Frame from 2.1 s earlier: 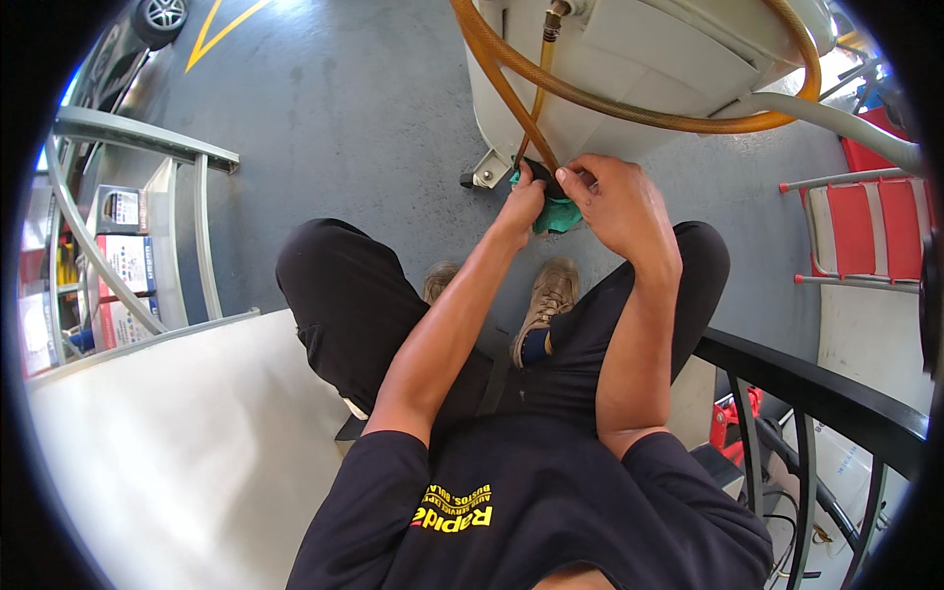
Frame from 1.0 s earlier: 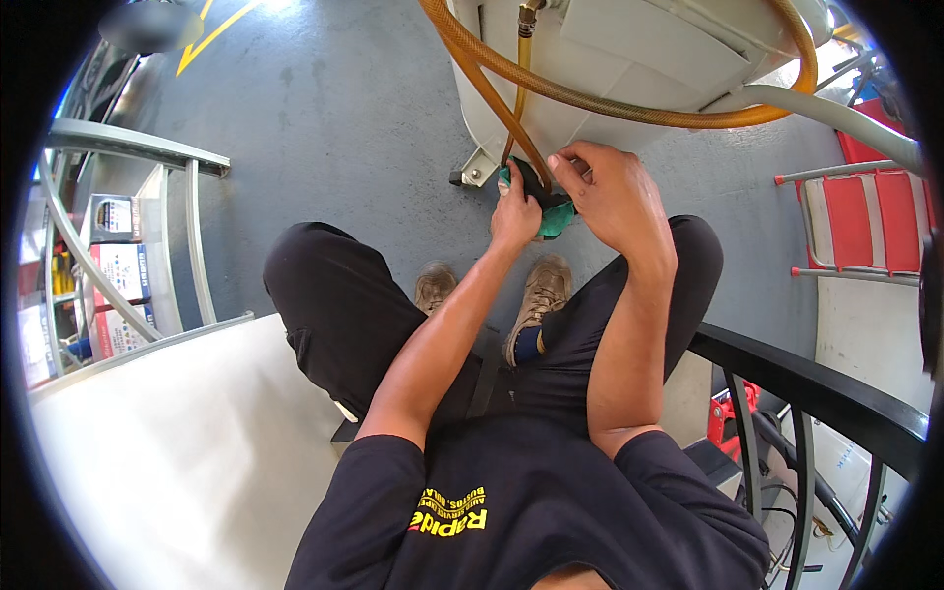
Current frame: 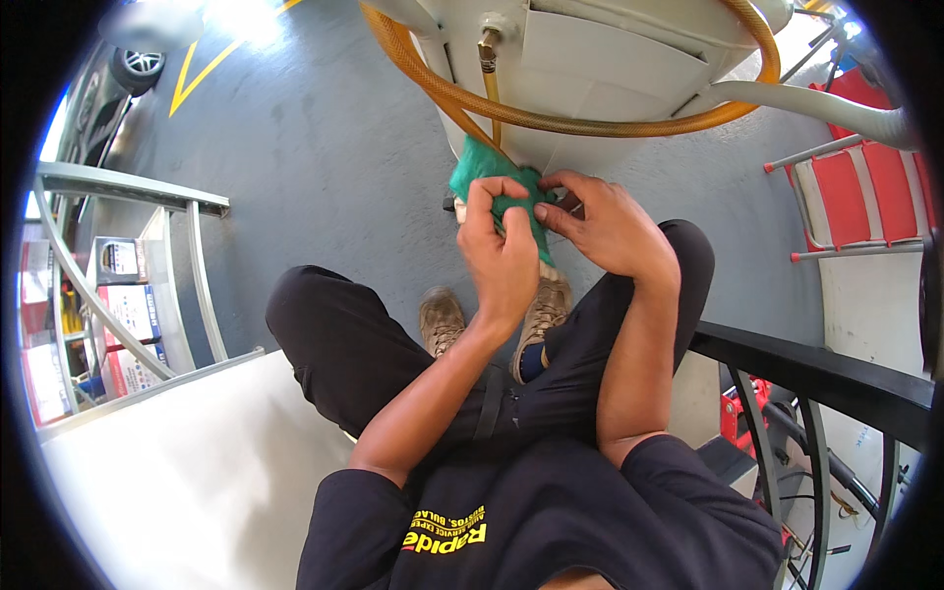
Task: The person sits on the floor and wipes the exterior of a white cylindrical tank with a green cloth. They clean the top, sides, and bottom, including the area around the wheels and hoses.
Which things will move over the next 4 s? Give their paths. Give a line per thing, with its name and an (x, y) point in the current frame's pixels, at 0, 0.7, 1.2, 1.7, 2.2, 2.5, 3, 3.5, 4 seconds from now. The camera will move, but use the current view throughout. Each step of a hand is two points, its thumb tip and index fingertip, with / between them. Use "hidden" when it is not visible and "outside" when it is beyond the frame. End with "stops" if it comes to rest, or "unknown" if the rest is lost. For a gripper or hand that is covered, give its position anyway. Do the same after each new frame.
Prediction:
green cleaning cloth: (501, 183) (562, 167) (538, 169) (551, 199) (502, 211) (509, 213) (489, 216) (492, 218) (496, 207)
left hand: (509, 209)/(517, 195) (384, 126)/(400, 106) (370, 130)/(385, 112) (515, 196)/(516, 199) (478, 201)/(492, 196) (490, 213)/(492, 194) (480, 208)/(470, 198) (473, 192)/(483, 196) (482, 204)/(482, 200)
right hand: (541, 209)/(550, 206) (563, 167)/(591, 186) (544, 165)/(573, 181) (551, 212)/(584, 211) (454, 272)/(456, 268) (448, 283)/(447, 275) (456, 278)/(460, 270) stops

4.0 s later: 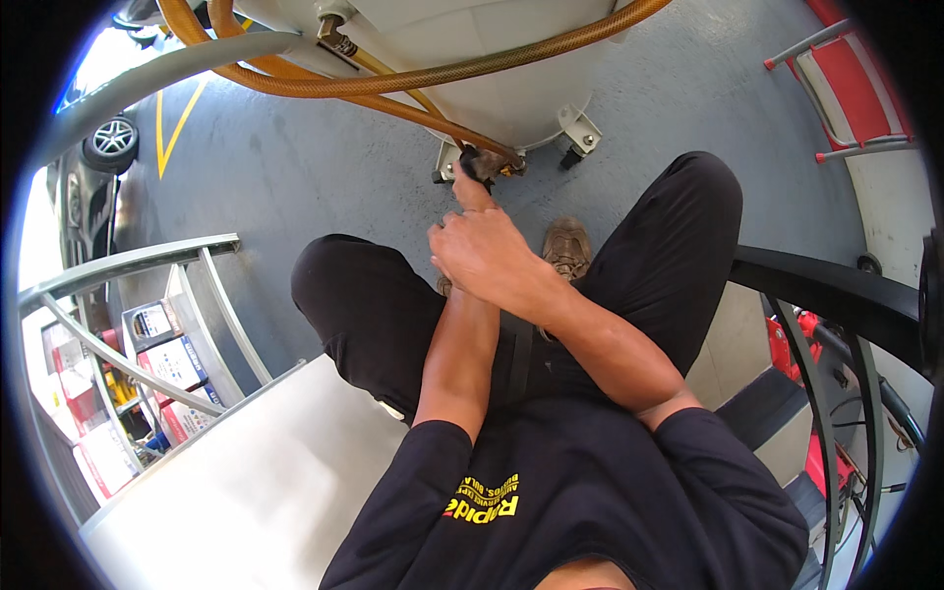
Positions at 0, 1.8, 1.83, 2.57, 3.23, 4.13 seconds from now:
green cleaning cloth: (482, 165) (507, 174) (505, 172) (506, 170) (435, 180) (536, 162)
left hand: (467, 166)/(467, 162) (516, 183)/(485, 157) (517, 180)/(487, 154) (515, 184)/(500, 158) (449, 182)/(442, 177) (458, 211)/(457, 191)
right hand: (445, 258)/(450, 249) (435, 262)/(442, 258) (436, 261)/(443, 257) (438, 256)/(443, 251) (469, 220)/(477, 212) (546, 167)/(533, 171)

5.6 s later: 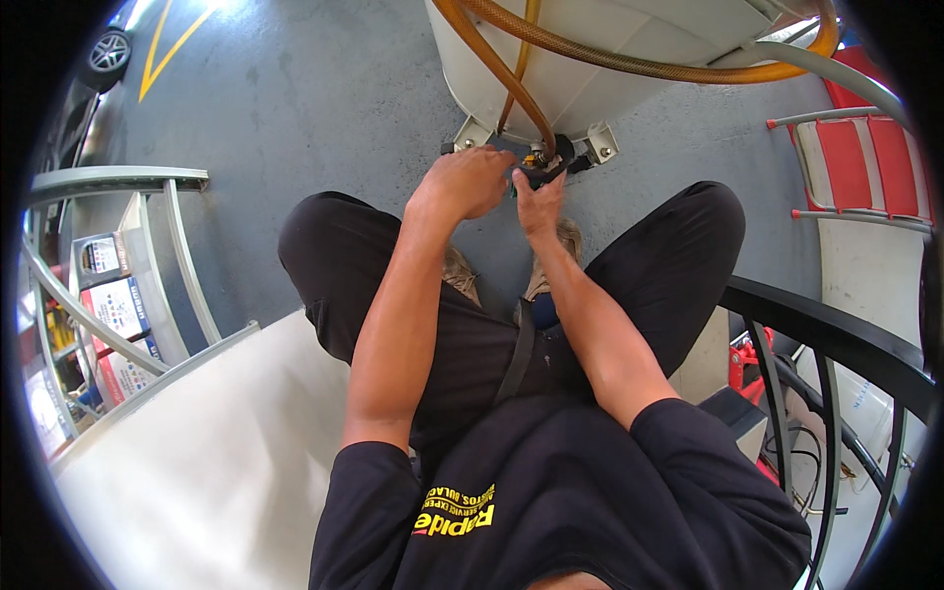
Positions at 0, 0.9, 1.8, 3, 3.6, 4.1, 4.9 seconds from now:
left hand: (500, 181)/(510, 159) (504, 178)/(521, 162) stops
right hand: (521, 169)/(542, 156) (543, 165)/(550, 156) (531, 159)/(541, 151) (538, 163)/(545, 153) (546, 164)/(544, 157) (546, 161)/(546, 150) (557, 155)/(560, 146)

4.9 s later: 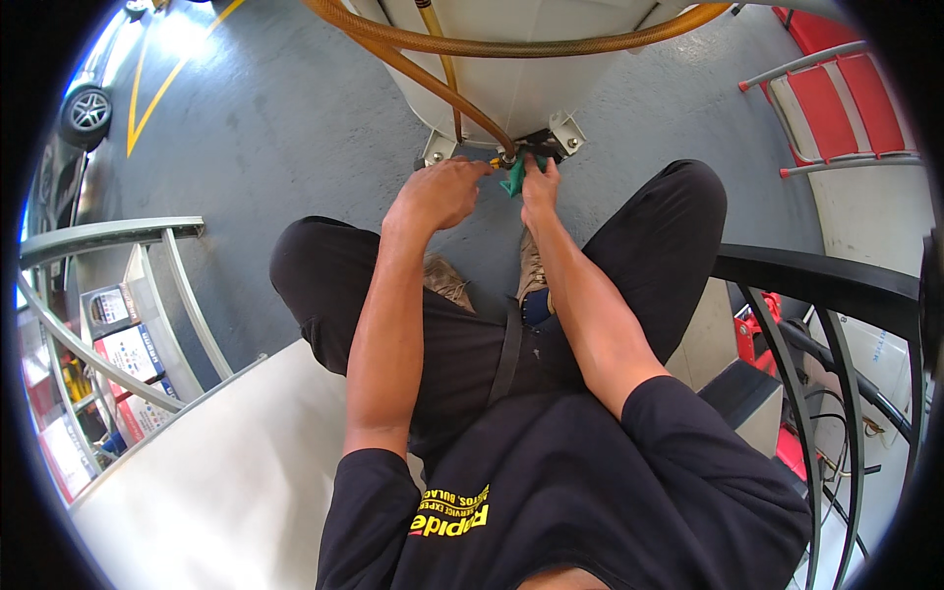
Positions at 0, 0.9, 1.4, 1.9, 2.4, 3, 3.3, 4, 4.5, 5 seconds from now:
green cleaning cloth: (525, 164) (508, 186) (469, 215) (506, 163) (504, 164) (507, 165) (505, 163) (505, 169) (506, 164) (504, 140)
left hand: (473, 187)/(486, 169) (468, 190)/(480, 170) (472, 185)/(484, 165) (464, 185)/(475, 164) (463, 187)/(477, 167) (467, 187)/(479, 168) (465, 190)/(478, 170) (463, 189)/(477, 169) (466, 186)/(479, 166) (462, 187)/(460, 181)
right hand: (525, 154)/(527, 144) (505, 190)/(510, 177) (480, 210)/(482, 204) (497, 173)/(515, 161) (496, 166)/(515, 158) (496, 168)/(514, 159) (496, 165)/(511, 159) (502, 171)/(515, 154) (495, 167)/(512, 156) (488, 152)/(502, 142)

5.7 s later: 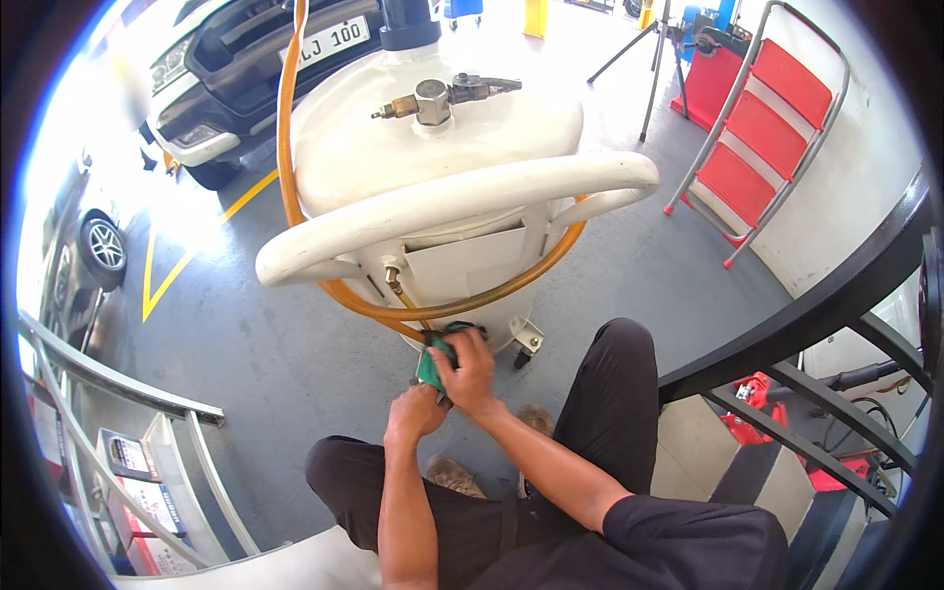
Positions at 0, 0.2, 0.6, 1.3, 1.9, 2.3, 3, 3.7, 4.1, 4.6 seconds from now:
green cleaning cloth: (441, 354) (484, 339) (486, 324) (506, 315) (494, 313) (515, 307) (462, 341) (536, 235) (463, 244) (462, 222)
left hand: (445, 399)/(433, 397) (448, 393)/(441, 386) (457, 395)/(451, 382) (452, 399)/(448, 386) (456, 402)/(450, 388) (461, 409)/(458, 393) (468, 415)/(462, 405) (472, 414)/(470, 399) (472, 414)/(470, 398) (465, 411)/(465, 393)
right hand: (433, 349)/(446, 342) (496, 319)/(510, 326) (475, 334)/(488, 323) (504, 311)/(510, 303) (514, 297)/(517, 276) (522, 296)/(532, 273) (466, 341)/(466, 317) (502, 246)/(494, 227) (440, 253)/(428, 241) (431, 234)/(416, 228)

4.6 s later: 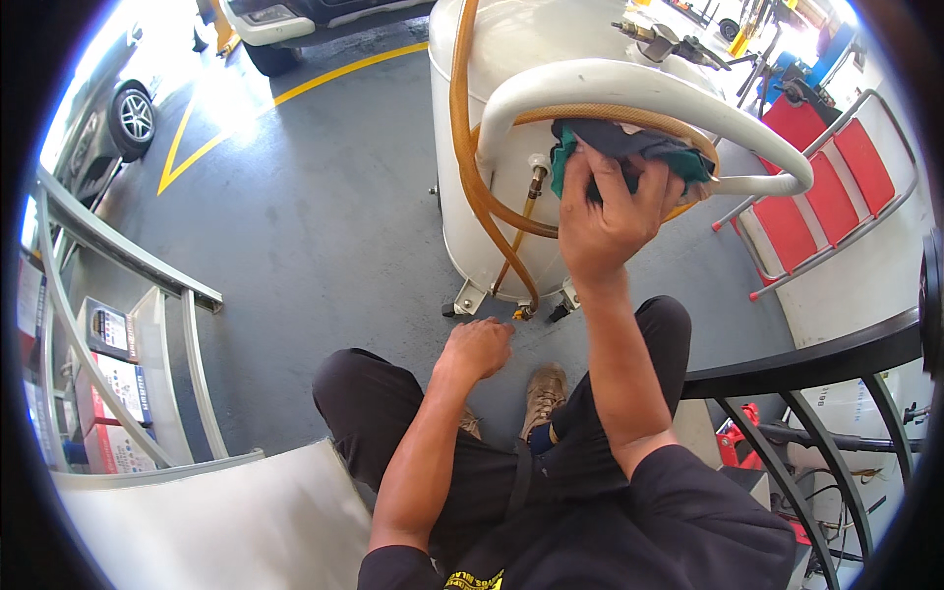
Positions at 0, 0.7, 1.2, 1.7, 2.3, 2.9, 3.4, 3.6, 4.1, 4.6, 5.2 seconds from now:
green cleaning cloth: (625, 156) (603, 103) (655, 193) (386, 265) (460, 266) (510, 231) (496, 240) (504, 286) (467, 261) (459, 234) (461, 240)
white wheeled cylindrical tank: (561, 133) (561, 133) (561, 133) (561, 133) (580, 137) (593, 141) (594, 153) (574, 149) stops
left hand: (505, 349)/(506, 331) (503, 350)/(503, 333) (530, 342)/(525, 331) (379, 272)/(385, 255) (498, 250)/(483, 241) (544, 236)/(513, 211) (515, 231)/(493, 217) (469, 257)/(481, 261) (465, 255)/(469, 251) (461, 221)/(457, 202) (467, 241)/(461, 233)
right hand: (586, 155)/(580, 143) (575, 133)/(556, 111) (662, 194)/(658, 170) (803, 251)/(810, 221) unknown

